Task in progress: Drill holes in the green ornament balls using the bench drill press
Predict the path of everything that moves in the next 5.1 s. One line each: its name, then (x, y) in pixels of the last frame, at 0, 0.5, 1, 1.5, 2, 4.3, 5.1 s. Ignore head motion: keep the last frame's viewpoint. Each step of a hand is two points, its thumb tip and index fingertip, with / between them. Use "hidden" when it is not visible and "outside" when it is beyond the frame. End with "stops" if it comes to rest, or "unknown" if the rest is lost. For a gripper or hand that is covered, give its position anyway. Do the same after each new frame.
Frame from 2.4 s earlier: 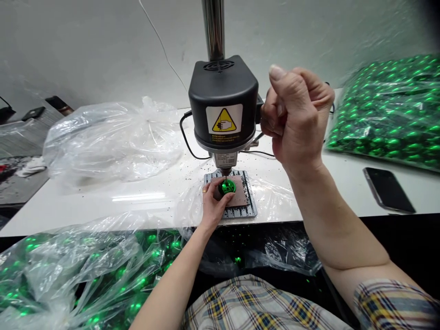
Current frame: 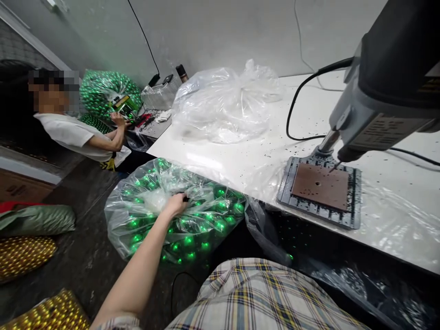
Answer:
green ornament ball: hidden (178, 198) (267, 175) (316, 168) (324, 173) hidden hidden
left hand: (183, 198)/(186, 198) (180, 201)/(183, 189) (266, 168)/(263, 163) (321, 174)/(309, 160) (328, 183)/(324, 162) (184, 196)/(185, 194) (215, 186)/(234, 178)

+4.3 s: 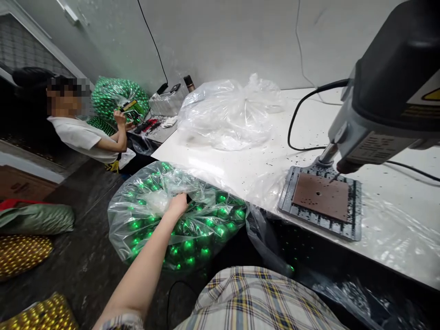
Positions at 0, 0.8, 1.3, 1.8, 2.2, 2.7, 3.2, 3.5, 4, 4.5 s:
green ornament ball: hidden (231, 200) (296, 176) (307, 179) (317, 180) (324, 182) (324, 182) (324, 182) (323, 182) (310, 189)
left hand: (186, 200)/(187, 198) (220, 191)/(237, 184) (293, 169)/(293, 168) (317, 185)/(303, 168) (325, 189)/(317, 170) (334, 193)/(326, 171) (332, 193)/(323, 171) (331, 194)/(325, 171) (335, 193)/(318, 170) (320, 199)/(306, 180)

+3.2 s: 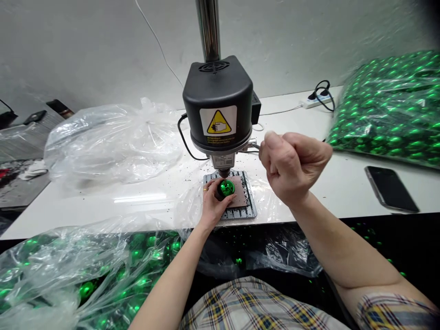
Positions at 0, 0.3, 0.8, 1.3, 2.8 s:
green ornament ball: (227, 188) (227, 188) (226, 189) (216, 202) (216, 221)
drill press lever with red knob: (258, 147) (259, 152) (256, 140) (258, 132) (257, 133)
left hand: (234, 195)/(224, 179) (234, 195)/(224, 179) (235, 195)/(219, 180) (225, 206)/(210, 197) (226, 226)/(211, 214)
right hand: (265, 141)/(282, 171) (259, 170)/(284, 187) (260, 86)/(273, 127) (255, 59)/(270, 93) (255, 66)/(268, 95)

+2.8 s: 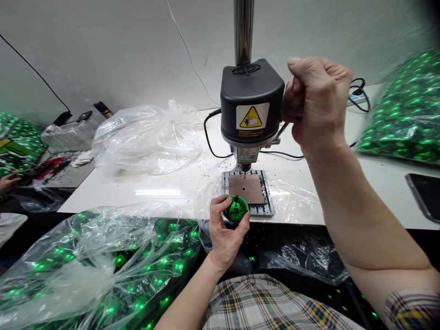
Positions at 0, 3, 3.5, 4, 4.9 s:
green ornament ball: hidden hidden (93, 295) (204, 210) (230, 185)
drill press lever with red knob: (283, 127) hidden hidden (291, 116) (284, 124)
left hand: (245, 215)/(231, 202) (131, 257)/(133, 252) (94, 310)/(108, 272) (197, 208)/(203, 201) (231, 186)/(226, 177)

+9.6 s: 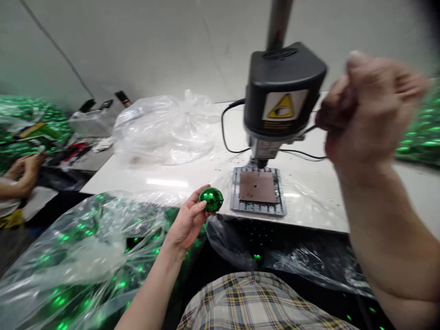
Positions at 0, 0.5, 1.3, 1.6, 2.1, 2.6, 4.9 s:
green ornament ball: (211, 200) (249, 177) (258, 180) (259, 180) (259, 180) (259, 181) hidden
drill press lever with red knob: (313, 127) (326, 120) (323, 122) (317, 131) (313, 141) (312, 144) (314, 126)
left hand: (209, 201)/(209, 188) (254, 181)/(246, 169) (264, 188)/(258, 171) (264, 188)/(257, 171) (264, 188)/(257, 171) (263, 188)/(257, 171) (227, 196)/(221, 182)
right hand: (358, 61)/(355, 109) (364, 47)/(352, 103) (359, 57)/(351, 113) (342, 117)/(342, 159) (311, 160)/(337, 179) (305, 167)/(333, 184) (362, 56)/(346, 105)

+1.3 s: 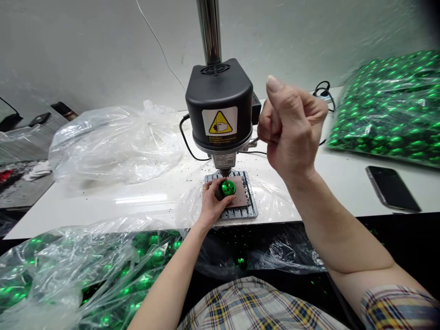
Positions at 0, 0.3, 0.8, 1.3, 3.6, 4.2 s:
green ornament ball: hidden hidden hidden hidden (189, 212) (222, 186)
drill press lever with red knob: (258, 139) (255, 147) (258, 153) (258, 156) (252, 142) (260, 137)
left hand: (234, 196)/(226, 179) (234, 195)/(226, 179) (234, 196)/(226, 180) (233, 196)/(225, 180) (191, 217)/(187, 200) (227, 190)/(218, 180)
right hand: (269, 84)/(278, 129) (268, 136)/(281, 169) (258, 171)/(283, 186) (256, 178)/(280, 191) (271, 83)/(274, 122) (268, 77)/(278, 116)

